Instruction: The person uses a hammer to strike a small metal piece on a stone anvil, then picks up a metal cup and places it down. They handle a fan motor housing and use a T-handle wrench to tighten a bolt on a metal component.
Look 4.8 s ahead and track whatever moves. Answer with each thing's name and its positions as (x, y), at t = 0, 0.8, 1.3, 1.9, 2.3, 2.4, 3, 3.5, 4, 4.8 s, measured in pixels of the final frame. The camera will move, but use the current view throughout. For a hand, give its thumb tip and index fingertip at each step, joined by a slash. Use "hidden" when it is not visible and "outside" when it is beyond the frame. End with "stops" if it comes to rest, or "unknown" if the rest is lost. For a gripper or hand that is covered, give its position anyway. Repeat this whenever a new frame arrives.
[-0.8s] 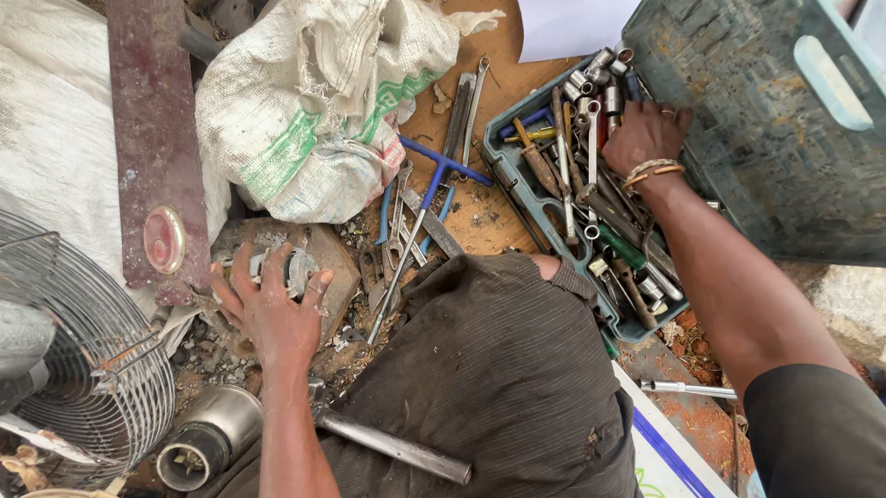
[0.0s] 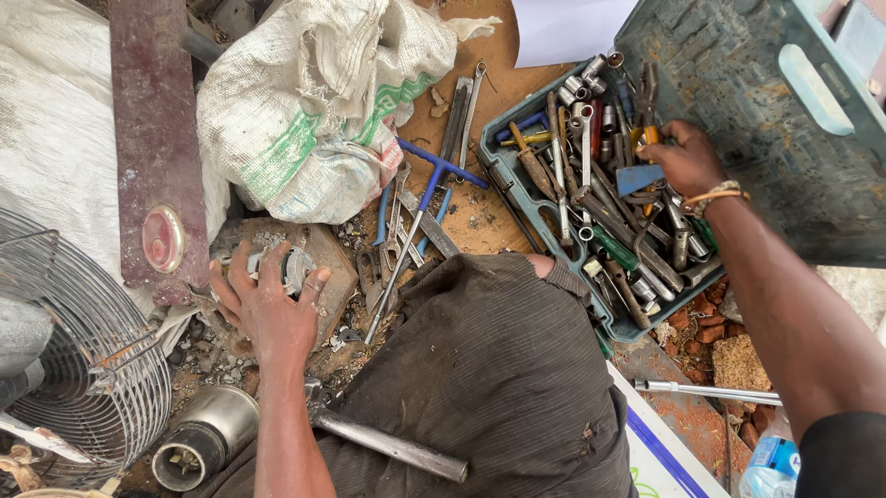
blue T-handle wrench: (417, 223) (417, 223) (417, 223) (417, 223) (418, 223) (416, 221) (501, 202) (520, 222) (448, 219) (327, 228)
yellow-handled pliers: (648, 127) (662, 174) (619, 212) stops
left hand: (330, 280)/(287, 252) (344, 288)/(297, 241) (328, 348)/(306, 327) (317, 400)/(303, 384) (328, 293)/(270, 245) (325, 276)/(263, 213) (298, 287)/(284, 209) (315, 286)/(275, 236) (320, 261)/(306, 232) (289, 258)/(278, 225)
right hand: (641, 151)/(651, 146) (674, 177)/(680, 172) (510, 237)/(517, 222) (448, 175)/(457, 144) (447, 162)/(455, 152) (447, 156)/(451, 143) (601, 164)/(607, 167) (642, 212)/(639, 193) (596, 166)/(597, 143) (472, 91)/(456, 68)

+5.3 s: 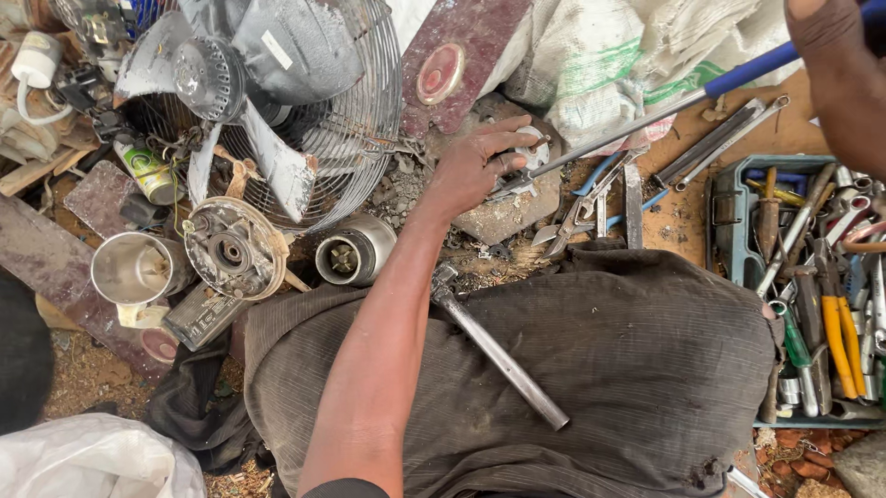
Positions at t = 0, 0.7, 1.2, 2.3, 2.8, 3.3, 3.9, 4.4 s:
blue T-handle wrench: (699, 94) (705, 84) (715, 111) (705, 63) (709, 62) (707, 54) (706, 53) (700, 74)
right hand: (839, 44)/(822, 19) (796, 52)/(774, 24) outside (850, 42)/(811, 35) (878, 26)/(835, 26) outside/(840, 9) (851, 1)/outside (759, 46)/(796, 2)

